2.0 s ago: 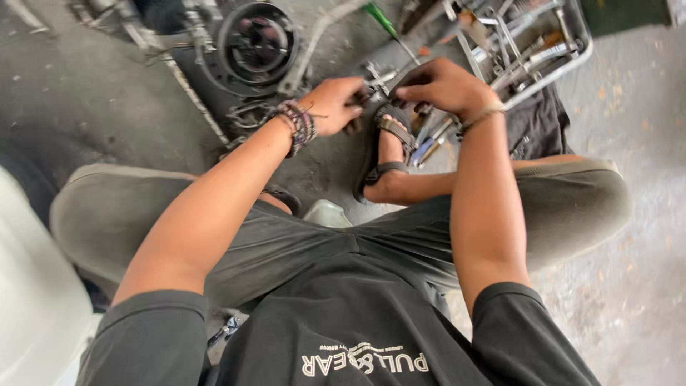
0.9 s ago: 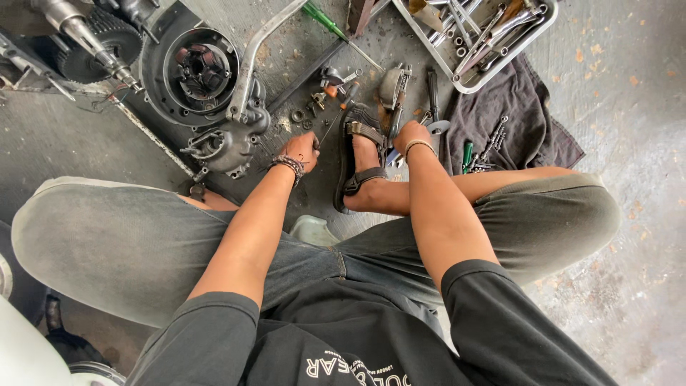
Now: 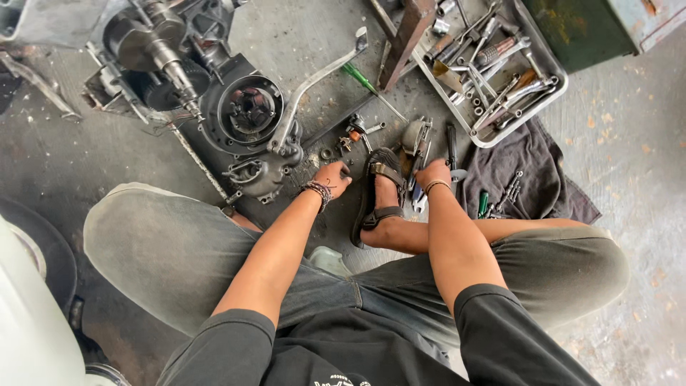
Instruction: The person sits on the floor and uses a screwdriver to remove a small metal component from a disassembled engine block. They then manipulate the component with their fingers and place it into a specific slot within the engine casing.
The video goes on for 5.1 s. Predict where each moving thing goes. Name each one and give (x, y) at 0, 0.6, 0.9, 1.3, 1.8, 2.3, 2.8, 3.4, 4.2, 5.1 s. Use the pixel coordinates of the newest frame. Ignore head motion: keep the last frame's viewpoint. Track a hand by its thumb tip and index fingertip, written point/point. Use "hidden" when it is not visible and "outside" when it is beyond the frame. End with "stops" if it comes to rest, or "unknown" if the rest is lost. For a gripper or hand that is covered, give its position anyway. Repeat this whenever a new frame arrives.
blue-handled screwdriver: (418, 191) (335, 169) (24, 98) outside outside outside outside outside outside outside
left hand: (351, 179)/(347, 173) (363, 115)/(361, 99) (189, 12)/(207, 32) outside outside outside outside outside outside outside
right hand: (417, 169)/(435, 169) (414, 102)/(428, 91) (278, 53)/(249, 18) unknown

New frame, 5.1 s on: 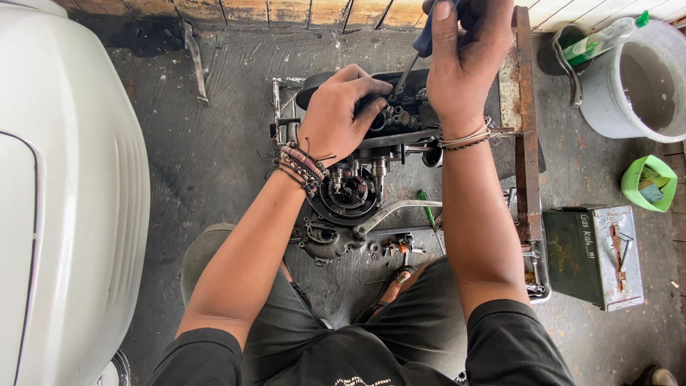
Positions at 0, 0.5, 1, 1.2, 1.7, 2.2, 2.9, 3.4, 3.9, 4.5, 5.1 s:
blue-handled screwdriver: (423, 45) (432, 40) (423, 46) (407, 45) (404, 47) (402, 41) (387, 38) (383, 53) (377, 48) (378, 45) (380, 18)
left hand: (382, 99)/(390, 89) (379, 101)/(394, 87) (379, 100)/(395, 88) (381, 100)/(390, 89) (381, 100)/(391, 89) (381, 99)/(391, 90) (398, 88)/(385, 89) (395, 86)/(385, 89) (394, 85)/(389, 81) (393, 82)/(383, 87) (430, 63)/(425, 67)
right hand: (449, 1)/outside outside (447, 7)/outside (411, 20)/(421, 5) (399, 18)/(412, 15) (389, 36)/(415, 9) (382, 48)/(390, 14) (436, 33)/(436, 16) (413, 73)/(399, 66) (400, 98)/(401, 88) (436, 81)/(439, 83)

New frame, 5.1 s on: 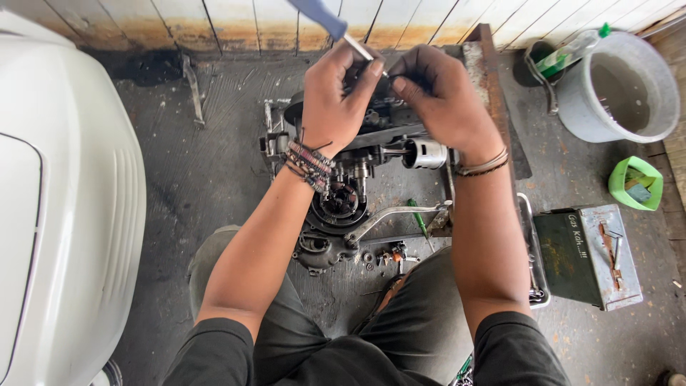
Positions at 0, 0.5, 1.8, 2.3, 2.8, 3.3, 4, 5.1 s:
blue-handled screwdriver: (334, 27) (377, 130) (404, 121) (404, 121) (395, 124) (408, 134) (433, 148) (400, 124)
small brass carburetor jet: (390, 78) (449, 161) (434, 164) (430, 167) (436, 162) (433, 164) (441, 168) (434, 175)
left hand: (380, 61)/(380, 67) (415, 168)/(422, 172) (434, 165)/(435, 152) (428, 167)/(431, 159) (431, 164)/(432, 152) (426, 166)/(427, 160) (438, 166)/(440, 165) (427, 163)/(433, 156)
right hand: (392, 80)/(395, 81) (456, 167)/(448, 148) (436, 161)/(436, 157) (431, 164)/(434, 155) (444, 165)/(455, 154) (446, 162)/(433, 175) (450, 165)/(439, 180) (436, 171)/(443, 170)

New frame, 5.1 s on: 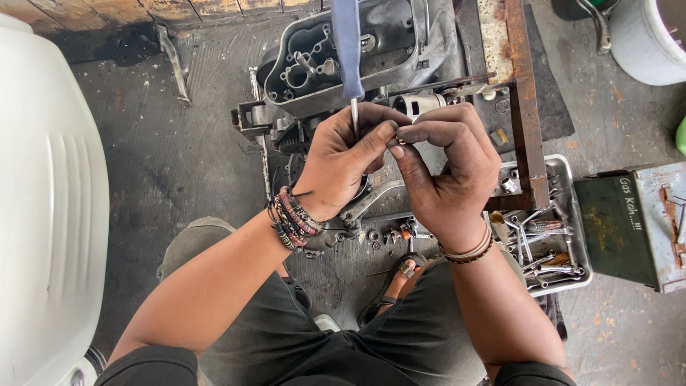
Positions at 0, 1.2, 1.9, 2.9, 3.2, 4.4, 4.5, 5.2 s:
blue-handled screwdriver: (350, 73) (341, 74) (341, 78) (348, 81) (332, 79) (357, 84) (356, 84) (350, 78)
small brass carburetor jet: (400, 140) (407, 128) (405, 133) (406, 130) (404, 127) (405, 136) stops
left hand: (392, 124)/(403, 114) (398, 133)/(400, 120) (400, 140)/(394, 128) (398, 133)/(397, 127) (386, 125)/(391, 118) (389, 133)/(389, 126) (387, 134)/(390, 129) (384, 132)/(384, 126)
right hand: (396, 135)/(408, 133) (415, 127)/(405, 116) (414, 131)/(399, 124) (417, 134)/(413, 123) (431, 125)/(411, 123) (400, 137)/(406, 130) stops

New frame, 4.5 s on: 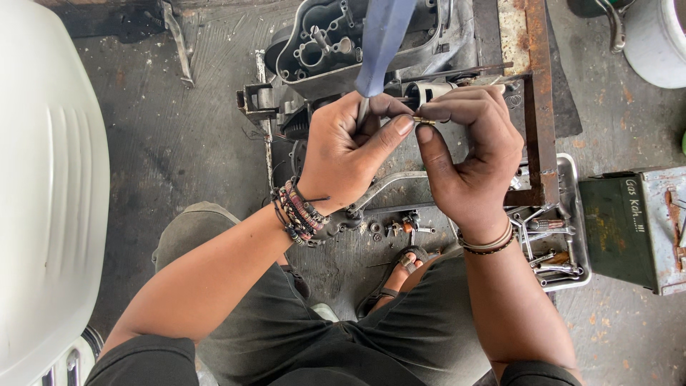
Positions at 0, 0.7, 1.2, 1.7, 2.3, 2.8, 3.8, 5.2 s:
blue-handled screwdriver: (375, 64) (369, 58) (361, 58) (352, 55) (363, 60) (365, 59) (376, 64) (412, 76)
left hand: (405, 118)/(407, 114) (401, 116)/(401, 110) (399, 117)/(400, 110) (401, 115)/(403, 107) (407, 122)/(407, 116) (403, 121)/(403, 113) (401, 121)/(404, 115) (409, 132)/(408, 126)
right hand: (419, 122)/(427, 115) (418, 120)/(420, 116) (422, 120)/(417, 120) (424, 122)/(420, 113) (423, 127)/(419, 116) (418, 124)/(423, 111) (428, 123)/(430, 119) (425, 129)/(425, 132)

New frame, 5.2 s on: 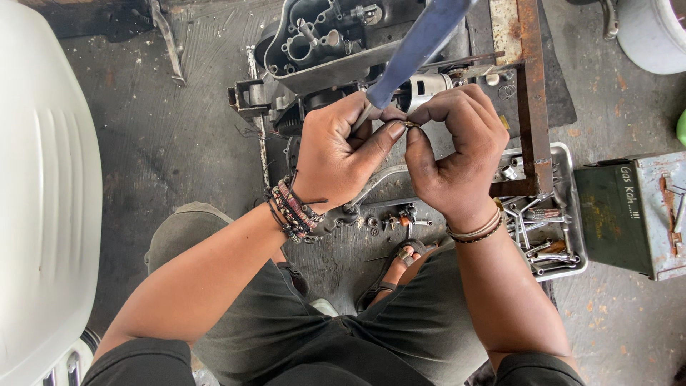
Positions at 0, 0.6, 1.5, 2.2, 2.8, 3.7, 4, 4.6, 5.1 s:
blue-handled screwdriver: (401, 66) (414, 70) (391, 61) (409, 66) (429, 76) (421, 218) (419, 220) (419, 226) (400, 214)
left hand: (399, 124)/(399, 118) (395, 126)/(397, 122) (387, 105)/(389, 122) (397, 116)/(395, 128) (403, 130)/(405, 136) (395, 222)/(391, 230) (399, 230)/(399, 225) (402, 234)/(397, 236) (382, 224)/(384, 227)
right hand: (416, 121)/(415, 124) (422, 124)/(412, 125) (395, 123)/(406, 132) (442, 103)/(427, 151) (443, 95)/(419, 128) (431, 238)/(443, 236) (439, 238)/(443, 238) (429, 244)/(429, 243) (388, 233)/(395, 228)

